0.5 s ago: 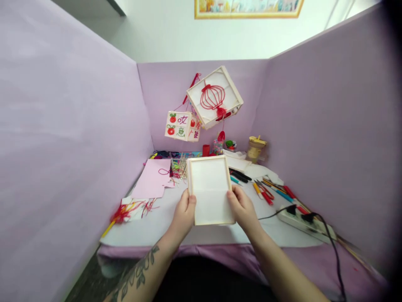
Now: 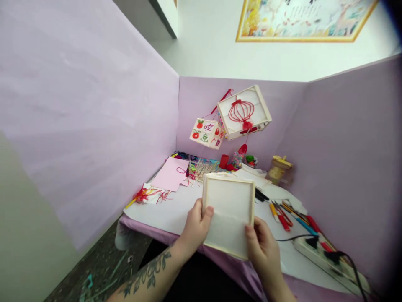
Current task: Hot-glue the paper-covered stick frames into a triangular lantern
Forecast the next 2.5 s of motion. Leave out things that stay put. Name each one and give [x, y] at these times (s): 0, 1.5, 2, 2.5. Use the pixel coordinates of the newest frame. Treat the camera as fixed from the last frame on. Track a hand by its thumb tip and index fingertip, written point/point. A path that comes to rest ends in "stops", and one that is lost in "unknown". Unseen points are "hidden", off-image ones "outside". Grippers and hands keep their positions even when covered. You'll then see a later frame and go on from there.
left hand: [211, 206]/[212, 205] [210, 230]/[205, 211] [208, 228]/[204, 211] [210, 231]/[207, 220]

